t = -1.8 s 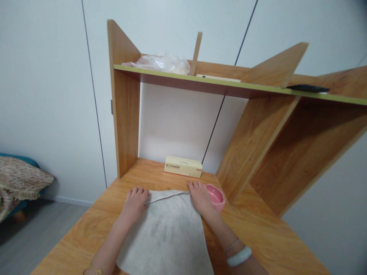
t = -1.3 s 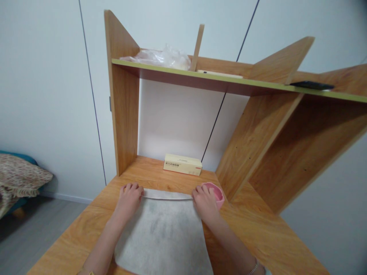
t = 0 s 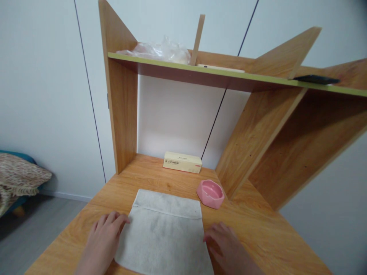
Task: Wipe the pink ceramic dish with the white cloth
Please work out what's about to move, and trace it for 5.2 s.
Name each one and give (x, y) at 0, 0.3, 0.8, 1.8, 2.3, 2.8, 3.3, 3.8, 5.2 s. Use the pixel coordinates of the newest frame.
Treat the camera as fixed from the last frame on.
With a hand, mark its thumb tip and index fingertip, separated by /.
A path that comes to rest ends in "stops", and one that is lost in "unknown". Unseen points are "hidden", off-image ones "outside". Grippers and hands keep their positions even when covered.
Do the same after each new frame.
white cloth: (164, 232) (164, 232) (165, 233) (165, 241) (165, 246) (165, 247) (165, 231) (168, 229) (166, 231)
left hand: (118, 227)/(128, 223) (114, 234)/(126, 232) (119, 225)/(125, 221) (125, 213)/(129, 209) (111, 248)/(123, 240) (113, 245)/(121, 238) (140, 187)/(140, 184) (133, 202)/(140, 197) (136, 193)/(139, 187)
right hand: (213, 242)/(205, 245) (214, 259)/(208, 260) (213, 238)/(207, 239) (210, 229)/(204, 224) (217, 274)/(204, 261) (214, 263)/(206, 256) (202, 199)/(201, 197) (201, 216)/(196, 210) (200, 203)/(196, 198)

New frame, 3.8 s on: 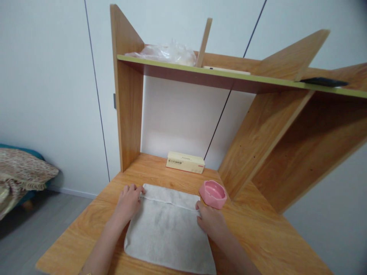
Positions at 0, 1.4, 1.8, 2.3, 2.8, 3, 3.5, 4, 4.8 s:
white cloth: (170, 228) (168, 230) (168, 231) (168, 243) (167, 245) (170, 246) (200, 242) (183, 240) (186, 242)
left hand: (136, 200)/(143, 195) (139, 191)/(142, 186) (140, 192)/(142, 190) (120, 235)/(126, 233) (114, 252)/(124, 250) (129, 245)/(136, 242) (195, 259)/(200, 257) (162, 253)/(170, 253) (165, 246)/(173, 235)
right hand: (202, 216)/(198, 210) (202, 204)/(198, 198) (201, 203)/(197, 202) (217, 255)/(208, 249) unknown

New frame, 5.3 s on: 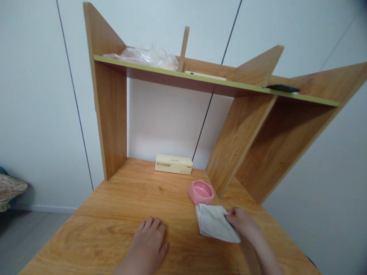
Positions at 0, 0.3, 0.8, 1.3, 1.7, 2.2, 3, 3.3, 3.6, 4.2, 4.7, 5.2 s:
left hand: (163, 243)/(167, 234) (169, 212)/(170, 207) (166, 207)/(172, 197) stops
right hand: (228, 216)/(228, 220) (200, 203)/(197, 193) (169, 212)/(169, 199) stops

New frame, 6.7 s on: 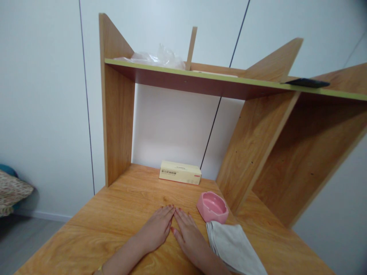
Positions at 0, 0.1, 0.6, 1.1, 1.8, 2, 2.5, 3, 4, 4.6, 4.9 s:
pink ceramic dish: (213, 208) (213, 208) (213, 208) (213, 208) (213, 208) (213, 208) (213, 208) (213, 208) (144, 188) stops
right hand: (173, 230)/(173, 212) (173, 229)/(174, 213) (173, 229)/(173, 212) (173, 229)/(173, 213) (173, 229)/(174, 213) (173, 230)/(173, 213) (174, 231)/(173, 213) (221, 199)/(224, 198) (153, 187)/(152, 190) (205, 214)/(208, 213) (217, 245)/(209, 225)

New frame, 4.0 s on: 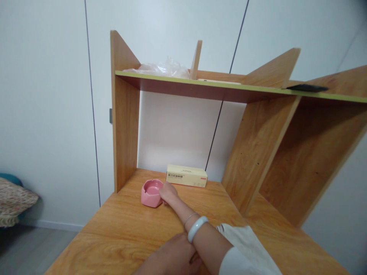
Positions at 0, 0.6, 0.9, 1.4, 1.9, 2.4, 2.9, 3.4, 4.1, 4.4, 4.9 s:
white cloth: (247, 247) (244, 254) (246, 244) (155, 223) (149, 220) stops
left hand: (200, 261)/(214, 254) (201, 263)/(219, 262) outside unknown
right hand: (162, 191)/(160, 195) (216, 217)/(218, 216) (230, 248)/(219, 228) (145, 217)/(143, 199) (167, 201)/(165, 198) (199, 226)/(200, 212) unknown

